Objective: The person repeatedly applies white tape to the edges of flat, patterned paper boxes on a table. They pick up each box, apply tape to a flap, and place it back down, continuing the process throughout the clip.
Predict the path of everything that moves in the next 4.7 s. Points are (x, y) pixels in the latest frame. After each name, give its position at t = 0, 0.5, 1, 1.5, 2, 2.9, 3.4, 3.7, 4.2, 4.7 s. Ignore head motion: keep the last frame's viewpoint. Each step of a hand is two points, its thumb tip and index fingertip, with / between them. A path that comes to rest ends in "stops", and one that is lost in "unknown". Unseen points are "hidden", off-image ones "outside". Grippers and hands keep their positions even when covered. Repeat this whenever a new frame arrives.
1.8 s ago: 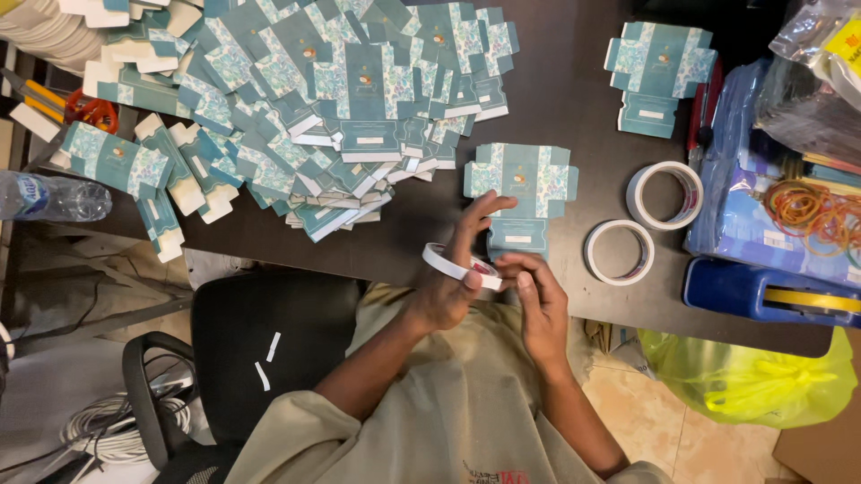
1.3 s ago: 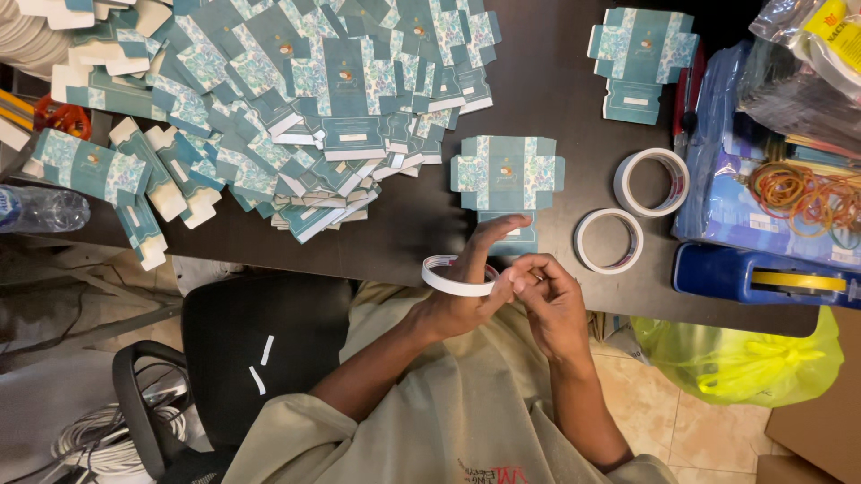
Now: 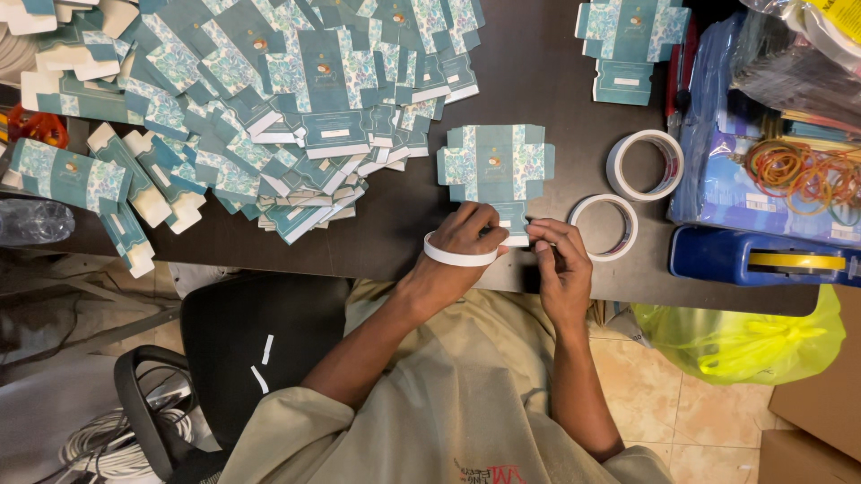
white tape roll: (461, 247) (461, 249) (437, 241) (425, 244) (424, 246) (442, 253) (434, 246) (440, 249) (450, 236) (445, 231)
left hand: (507, 245)/(496, 239) (508, 245)/(495, 240) (484, 233)/(489, 224) (470, 234)/(487, 222) (470, 233)/(486, 222) (487, 236)/(497, 221) (472, 238)/(497, 220) (476, 241)/(497, 218) (470, 258)/(496, 219) (500, 259)/(497, 226)
right hand: (541, 238)/(530, 226) (536, 233)/(530, 225) (527, 233)/(529, 226) (522, 236)/(525, 227) (522, 236)/(525, 228) (513, 233)/(524, 211) (486, 236)/(488, 209) (486, 236)/(490, 208) (486, 237)/(490, 209) (515, 232)/(500, 207)

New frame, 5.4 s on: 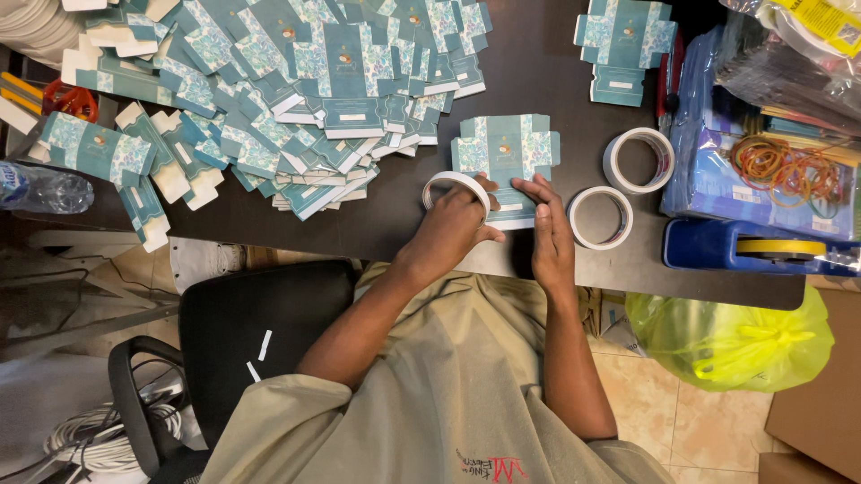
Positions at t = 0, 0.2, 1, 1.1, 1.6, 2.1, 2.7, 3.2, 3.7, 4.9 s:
white tape roll: (456, 196) (462, 196) (472, 194) (467, 189) (299, 133) (411, 175) (473, 221) (481, 230) (470, 220) (481, 229)
flat teal floral paper box: (506, 164) (505, 163) (505, 162) (504, 161) (362, 36) (326, 38) stops
left hand: (503, 239)/(495, 210) (504, 236)/(498, 209) (494, 216)/(500, 203) (491, 212)/(492, 202) (359, 110)/(364, 107) (403, 168)/(420, 110) (522, 209)/(523, 201) (523, 213)/(519, 215) (514, 219)/(512, 212) (518, 219)/(514, 216)
right hand: (544, 205)/(523, 183) (543, 204)/(521, 182) (569, 205)/(543, 181) (579, 207)/(560, 180) (572, 205)/(546, 194) (562, 213)/(553, 199) (533, 218)/(544, 206) (544, 211)/(550, 200) (527, 223)/(540, 199) (546, 220)/(544, 201)

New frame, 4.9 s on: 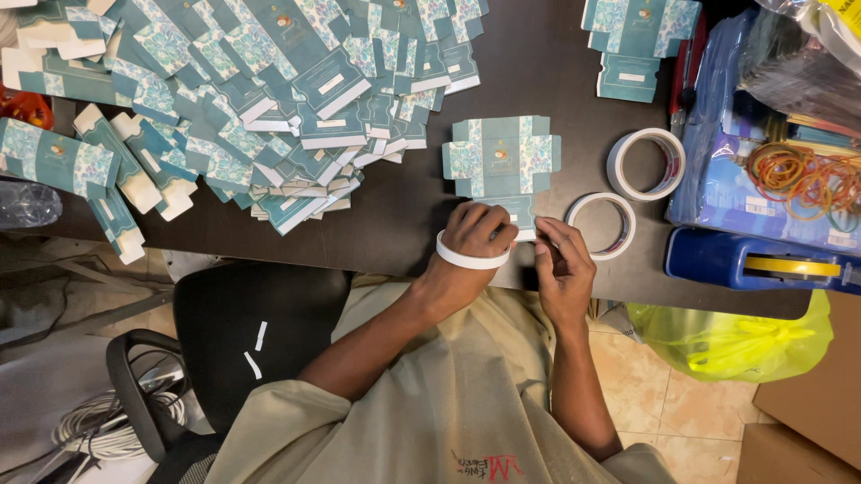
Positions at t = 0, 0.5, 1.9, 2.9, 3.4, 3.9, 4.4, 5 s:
white tape roll: (472, 249) (472, 251) (428, 238) (427, 243) (429, 247) (423, 252) (439, 242) (325, 211)
flat teal floral paper box: (502, 169) (502, 169) (502, 169) (502, 169) (502, 169) (502, 169) (502, 170) (434, 102)
left hand: (511, 238)/(508, 236) (509, 238)/(506, 237) (473, 226)/(496, 213) (479, 230)/(498, 213) (469, 235)/(496, 212) (479, 236)/(492, 216) (501, 245)/(493, 216) (375, 146)/(379, 144)
right hand: (541, 241)/(540, 220) (540, 240)/(538, 220) (538, 229)/(543, 221) (486, 234)/(522, 198) (479, 231)/(523, 196) (522, 232)/(529, 198) (564, 238)/(549, 205) (555, 239)/(536, 214)

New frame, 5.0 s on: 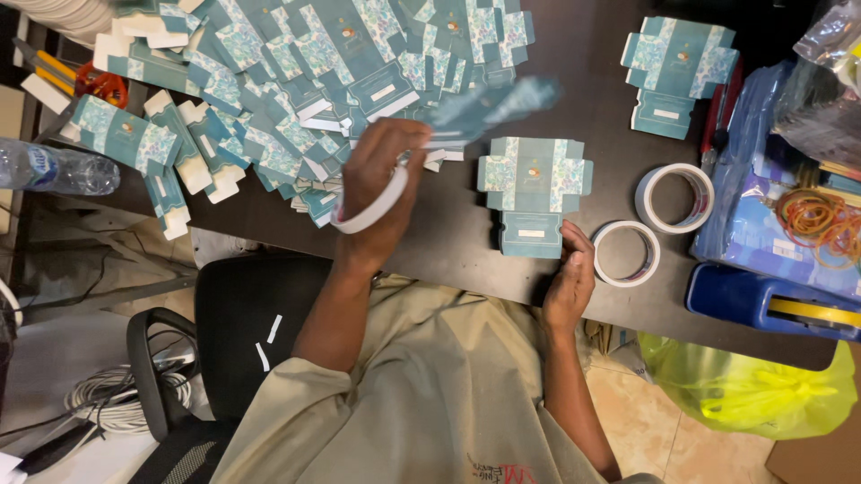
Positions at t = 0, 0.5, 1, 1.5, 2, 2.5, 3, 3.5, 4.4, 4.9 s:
white tape roll: (370, 199) (376, 225) (458, 278) (475, 270) (483, 263) (485, 264) (459, 254) (445, 248) (445, 256) (446, 258)
flat teal floral paper box: (482, 110) (331, 30) stops
left hand: (423, 144)/(429, 142) (423, 192)/(416, 151) (513, 259)/(533, 257) (542, 254)/(530, 253) (539, 253)/(530, 249) (539, 254)/(527, 251) (519, 248)/(523, 237) (500, 238)/(515, 229) stops
right hand: (581, 254)/(563, 229) (574, 267)/(582, 249) (529, 280)/(528, 275) (591, 269)/(608, 244) (565, 262)/(567, 243) (570, 254)/(564, 245) (558, 247)/(563, 244) (554, 247)/(561, 246) (555, 247)/(561, 247) (547, 246)/(570, 228)

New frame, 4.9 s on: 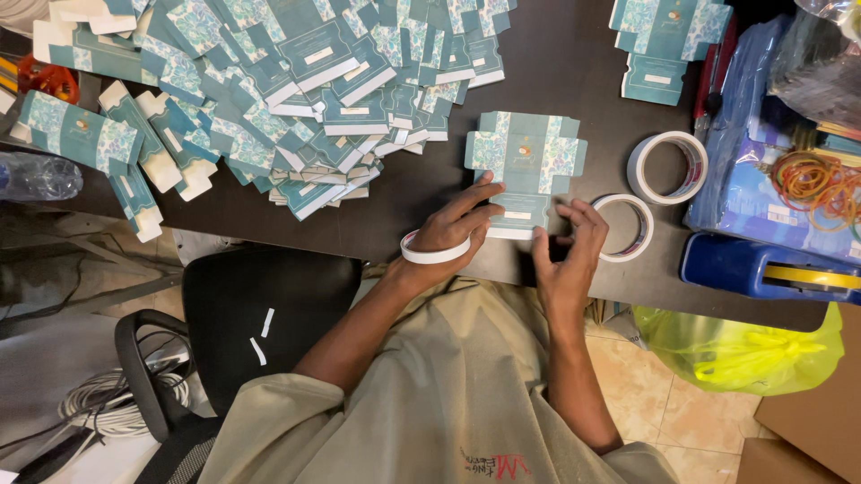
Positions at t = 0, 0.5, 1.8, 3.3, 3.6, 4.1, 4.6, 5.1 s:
white tape roll: (436, 246) (430, 240) (448, 240) (459, 270) (455, 276) (466, 252) (474, 253) (476, 254)
left hand: (490, 221)/(507, 213) (479, 223)/(502, 214) (502, 241)/(500, 207) (520, 260)/(531, 240) (525, 268)/(522, 256) (531, 232)/(532, 225) (535, 230)/(528, 230) (530, 231)/(526, 232)
right hand: (538, 228)/(562, 208) (493, 225)/(506, 197) (580, 226)/(566, 209) (516, 265)/(517, 255) (542, 260)/(554, 245) (568, 235)/(563, 222) (558, 234)/(550, 222) (558, 233)/(551, 223)

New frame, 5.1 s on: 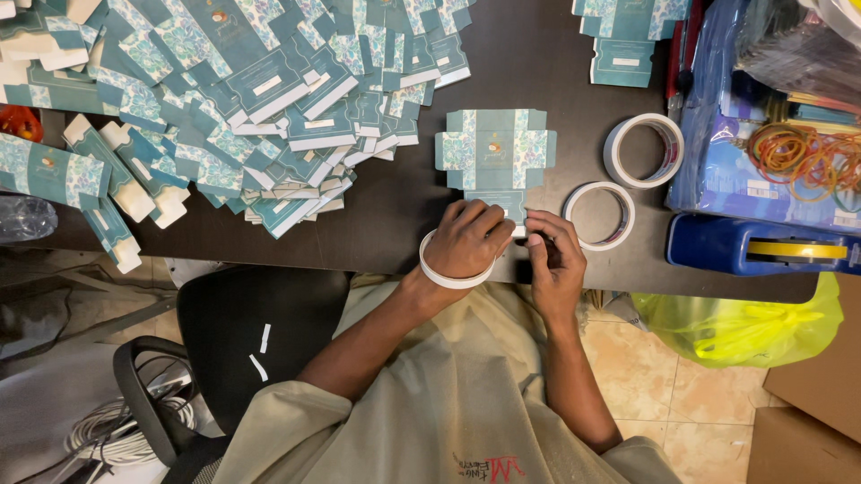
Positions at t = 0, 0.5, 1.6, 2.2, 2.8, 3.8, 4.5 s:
white tape roll: (457, 258) (457, 259) (410, 232) (410, 236) (414, 238) (427, 212) (435, 201)
left hand: (509, 231)/(504, 232) (510, 236)/(504, 235) (457, 225)/(477, 213) (458, 225)/(477, 212) (455, 229)/(478, 212) (478, 245)/(476, 211) (479, 222)/(465, 217)
right hand: (536, 231)/(528, 221) (525, 223)/(529, 216) (526, 222)/(530, 215) (518, 227)/(534, 210) (469, 226)/(487, 197) (558, 221)/(540, 205) (552, 219)/(533, 207)

